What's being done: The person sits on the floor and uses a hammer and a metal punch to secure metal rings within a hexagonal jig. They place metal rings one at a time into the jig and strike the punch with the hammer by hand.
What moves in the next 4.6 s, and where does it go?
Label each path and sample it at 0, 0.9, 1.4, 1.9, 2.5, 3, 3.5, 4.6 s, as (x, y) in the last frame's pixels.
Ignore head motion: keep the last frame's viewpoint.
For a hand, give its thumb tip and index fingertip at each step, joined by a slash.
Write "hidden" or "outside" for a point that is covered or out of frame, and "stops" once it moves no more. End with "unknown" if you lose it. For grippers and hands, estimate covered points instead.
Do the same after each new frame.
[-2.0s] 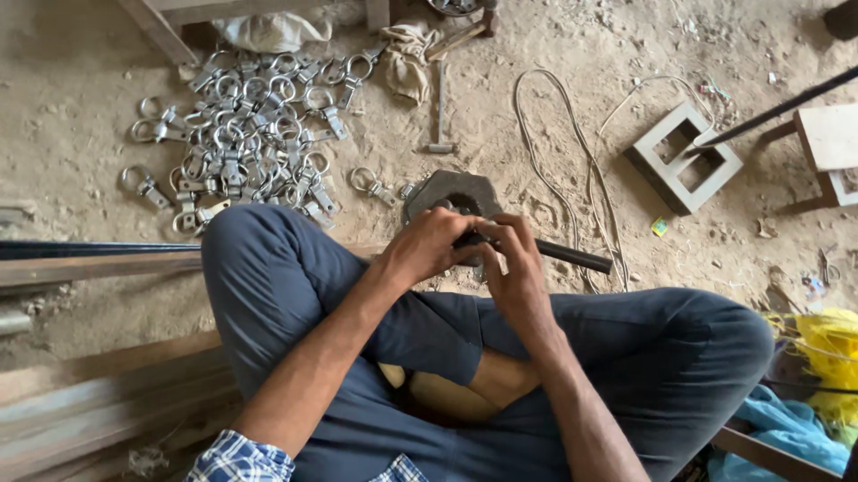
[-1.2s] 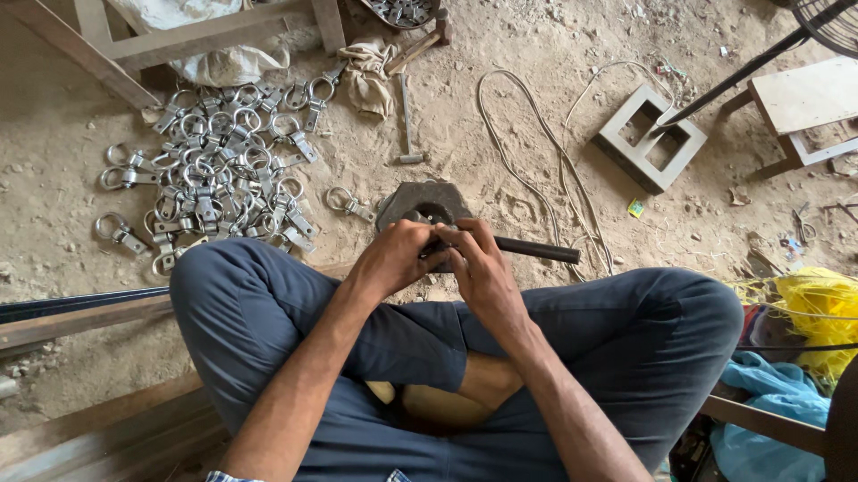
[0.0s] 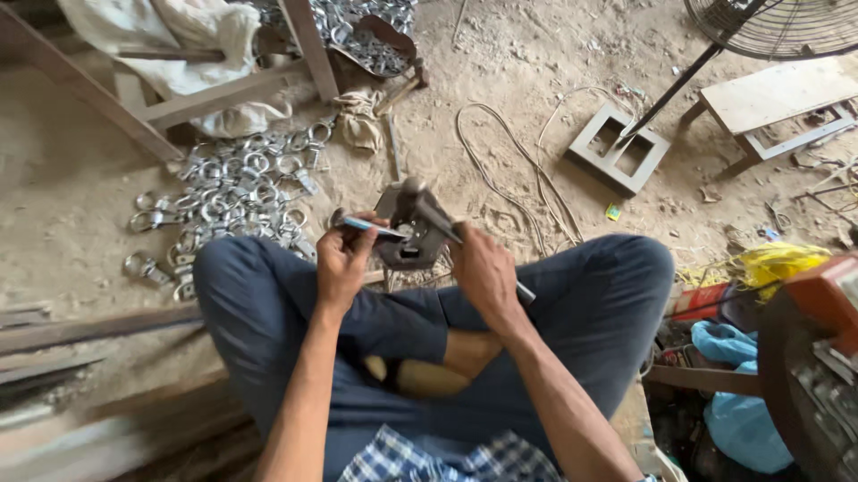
black-handled hammer: (449, 230) (579, 386) (640, 330) (565, 303) (592, 324) (566, 297) (564, 282) (570, 268)
blue steel punch: (367, 226) outside (323, 348) (370, 281) (370, 263) (300, 316) (301, 315) (349, 262)
left hand: (375, 227)/(376, 215) outside/(287, 443) (316, 355)/(334, 331) (382, 292)/(387, 283) (380, 265)/(383, 257) (318, 307)/(312, 295) (316, 312)/(309, 303) (361, 263)/(362, 257)
right hand: (448, 238)/(458, 232) (594, 427)/(534, 419) (626, 394)/(583, 381) (557, 327)/(550, 301) (579, 342)/(587, 312) (565, 307)/(565, 278) (555, 290)/(560, 261) (563, 279)/(566, 250)

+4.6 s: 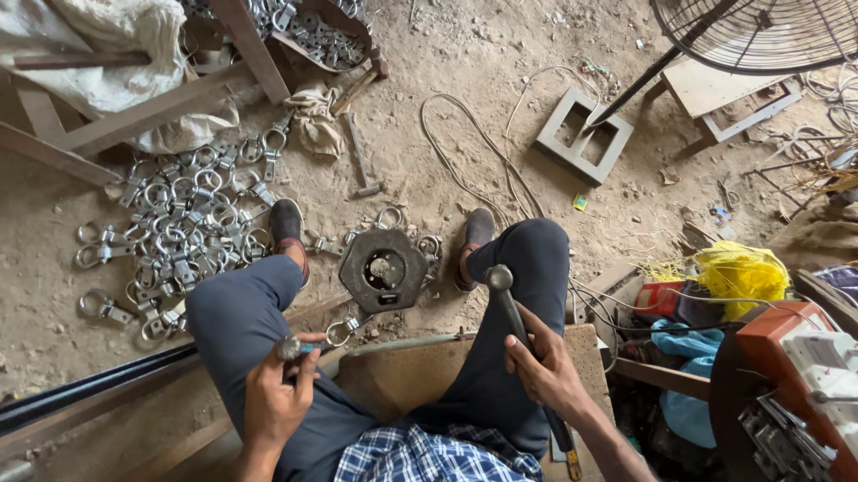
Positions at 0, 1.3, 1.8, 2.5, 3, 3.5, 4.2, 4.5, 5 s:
blue steel punch: (306, 348) (323, 346) (312, 355) (311, 351) (312, 342) (363, 288) (364, 278) (371, 280) (376, 281)
left hand: (317, 349)/(319, 339) (332, 351)/(331, 339) (327, 355)/(323, 341) (321, 350)/(319, 338) (329, 339)/(328, 326) (377, 292)/(373, 284) (378, 281)/(376, 270) (381, 284)/(379, 273) (385, 287)/(381, 275)

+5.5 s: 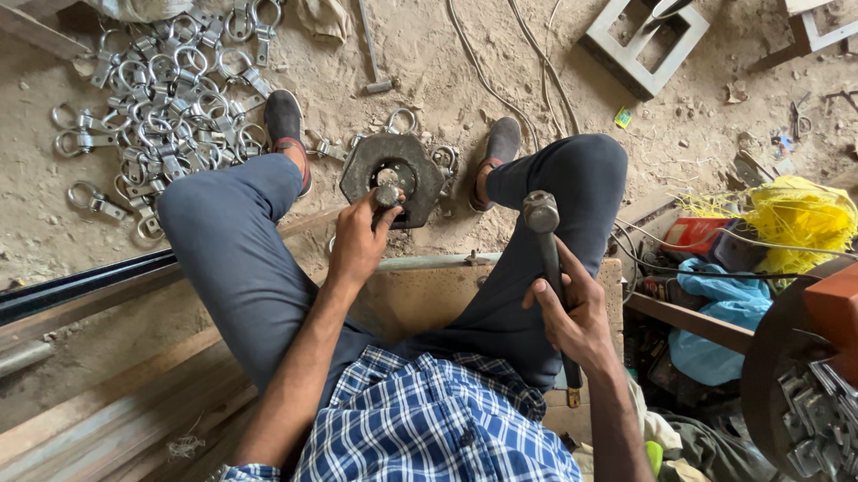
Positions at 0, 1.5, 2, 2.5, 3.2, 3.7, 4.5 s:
black-handled hammer: (550, 261) (453, 236) (439, 228) (454, 210) (519, 244) (514, 234) (495, 236)
blue steel punch: (387, 199) (403, 209) (399, 209) (409, 207) (362, 199) (381, 193) (394, 196)
left hand: (399, 206)/(397, 193) (413, 216)/(409, 193) (414, 212)/(407, 196) (411, 217)/(412, 197) (374, 204)/(373, 193) (390, 201)/(380, 189) (398, 210)/(386, 186)
right hand: (538, 281)/(552, 234) (451, 255)/(450, 239) (438, 248)/(445, 254) (454, 230)/(457, 238) (519, 255)/(507, 265) (515, 247)/(504, 260) (493, 249)/(497, 256)

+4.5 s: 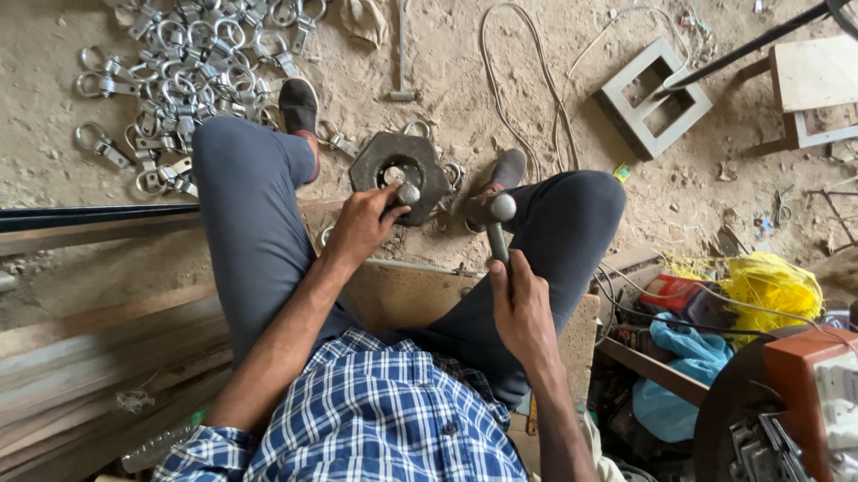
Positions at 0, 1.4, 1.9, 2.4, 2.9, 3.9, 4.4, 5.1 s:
black-handled hammer: (499, 249) (522, 261) (496, 257) (491, 209) (459, 242) (552, 276) (535, 270) (529, 266)
blue steel punch: (406, 197) (419, 209) (412, 210) (411, 215) (417, 204) (384, 198) (368, 198) (370, 203)
left hand: (407, 211)/(401, 186) (417, 223)/(412, 201) (410, 224)/(411, 204) (411, 224)/(413, 208) (414, 217)/(409, 201) (384, 172)/(390, 192) (372, 178)/(373, 197) (371, 176)/(375, 200)
right hand: (495, 259)/(496, 269) (487, 275)/(488, 268) (477, 279)/(476, 274) (481, 238)/(483, 239) (462, 256)/(471, 262) (550, 287)/(534, 296) (535, 285)/(527, 293) (528, 280)/(522, 288)

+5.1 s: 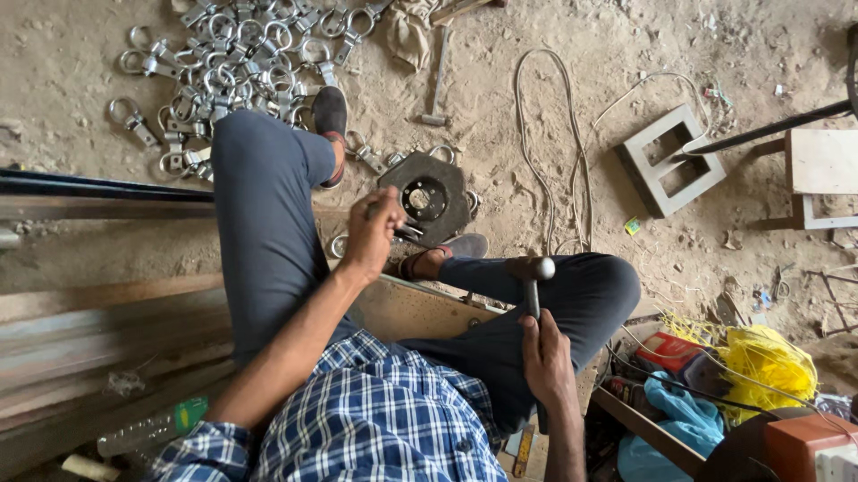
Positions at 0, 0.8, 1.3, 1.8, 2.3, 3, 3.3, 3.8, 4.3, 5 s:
black-handled hammer: (532, 303) (529, 302) (524, 303) (470, 274) (571, 308) (496, 257) (485, 277) (513, 240) (493, 269) (550, 304)
blue steel punch: (389, 218) (421, 228) (429, 227) (422, 231) (423, 229) (420, 223) (420, 225) (417, 217) (411, 219) (390, 216)
left hand: (395, 193)/(394, 216) (442, 238)/(433, 232) (426, 236)/(425, 215) (423, 239)/(424, 220) (424, 240)/(422, 219) (421, 235)/(415, 214) (419, 235)/(414, 216) (418, 231)/(412, 212) (415, 230)/(405, 209) (394, 217)/(391, 199)
right hand: (530, 316)/(522, 322) (528, 315)/(519, 322) (524, 317)/(517, 322) (467, 293)/(469, 297) (559, 293)/(554, 291) (489, 284)/(494, 283) (455, 292)/(468, 274) (507, 270)/(503, 272) (497, 288)/(499, 293) (553, 317)/(527, 326)

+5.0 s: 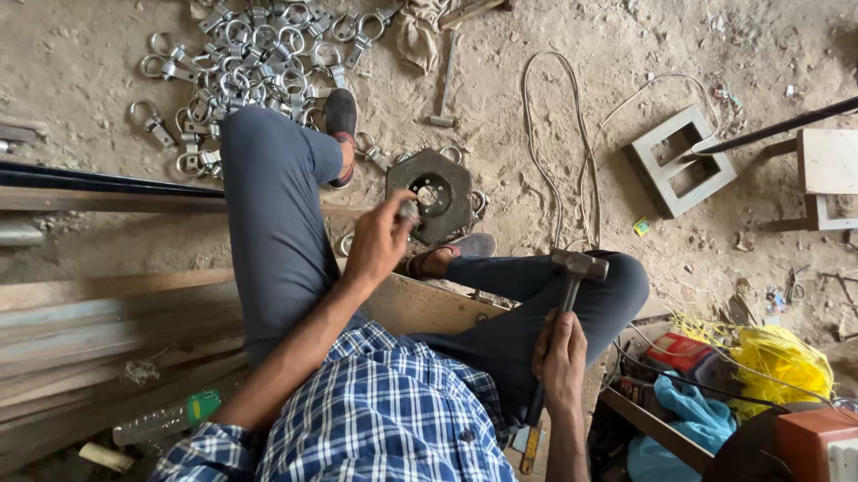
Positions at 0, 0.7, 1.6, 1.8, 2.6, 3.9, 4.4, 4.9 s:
black-handled hammer: (567, 300) (565, 295) (558, 299) (557, 299) (558, 300) (575, 331) (579, 337) (565, 335)
blue steel punch: (408, 214) (441, 248) hidden hidden (380, 321) stops
left hand: (411, 215)/(409, 197) (446, 253)/(457, 244) (393, 334)/(389, 316) (404, 319)/(399, 303) (400, 222)/(413, 215) (408, 211)/(425, 206) (413, 217)/(419, 204) (404, 237)/(423, 201)
right hand: (571, 313)/(545, 321) (567, 309)/(543, 319) (560, 311)/(537, 323) (559, 312)/(537, 323) (558, 313)/(537, 323) (578, 336)/(554, 344) (584, 347)/(557, 348) (569, 347)/(545, 352)

